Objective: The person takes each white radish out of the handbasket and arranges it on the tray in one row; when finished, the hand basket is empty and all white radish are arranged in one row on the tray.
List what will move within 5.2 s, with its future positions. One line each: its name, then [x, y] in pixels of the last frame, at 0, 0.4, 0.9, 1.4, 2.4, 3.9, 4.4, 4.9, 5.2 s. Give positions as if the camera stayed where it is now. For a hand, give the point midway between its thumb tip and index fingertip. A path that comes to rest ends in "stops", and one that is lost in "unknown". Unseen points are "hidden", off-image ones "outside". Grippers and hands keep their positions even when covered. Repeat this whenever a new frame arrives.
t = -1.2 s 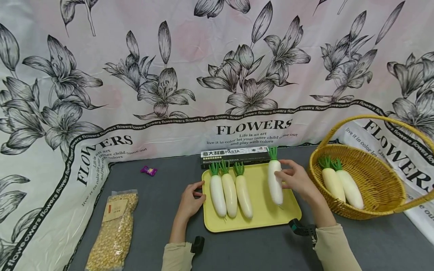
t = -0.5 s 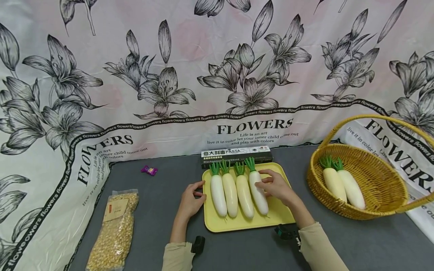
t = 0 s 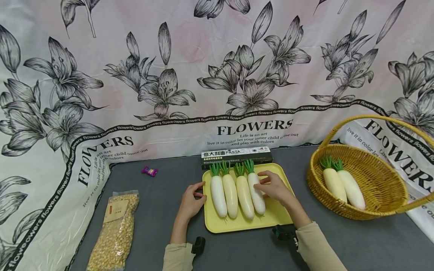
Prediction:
white radish with green top: [351, 187] [351, 187] [351, 187] [351, 187] hidden hidden [342, 173] [332, 175] [326, 176]
right hand: [258, 179] [265, 173] [293, 159] [328, 153] unknown

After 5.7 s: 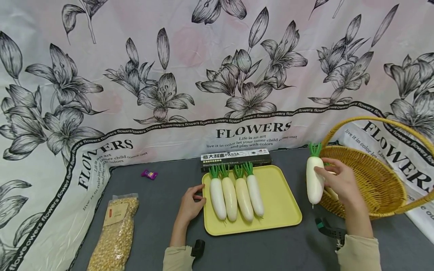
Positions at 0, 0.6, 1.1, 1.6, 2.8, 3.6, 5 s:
white radish with green top: [315, 179] [310, 181] [306, 182] [301, 182] [285, 183] [273, 188] [267, 193]
right hand: [319, 162] [315, 164] [312, 165] [305, 165] [287, 167] [275, 171] [269, 177]

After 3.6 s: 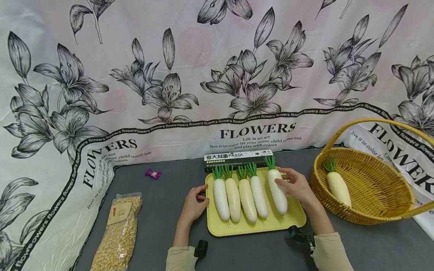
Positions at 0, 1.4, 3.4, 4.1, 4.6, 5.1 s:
cream-white radish with green top: [338, 188] [338, 188] [338, 188] [341, 190] [342, 189] [345, 183]
right hand: [279, 173] [273, 178] [340, 161] [338, 177] [341, 174] [347, 167]

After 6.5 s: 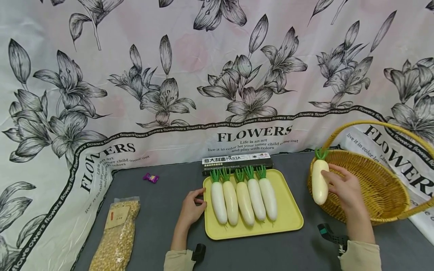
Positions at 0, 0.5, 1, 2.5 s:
cream-white radish with green top: [320, 181] [312, 180] [297, 183] hidden
right hand: [326, 166] [317, 165] [300, 166] unknown

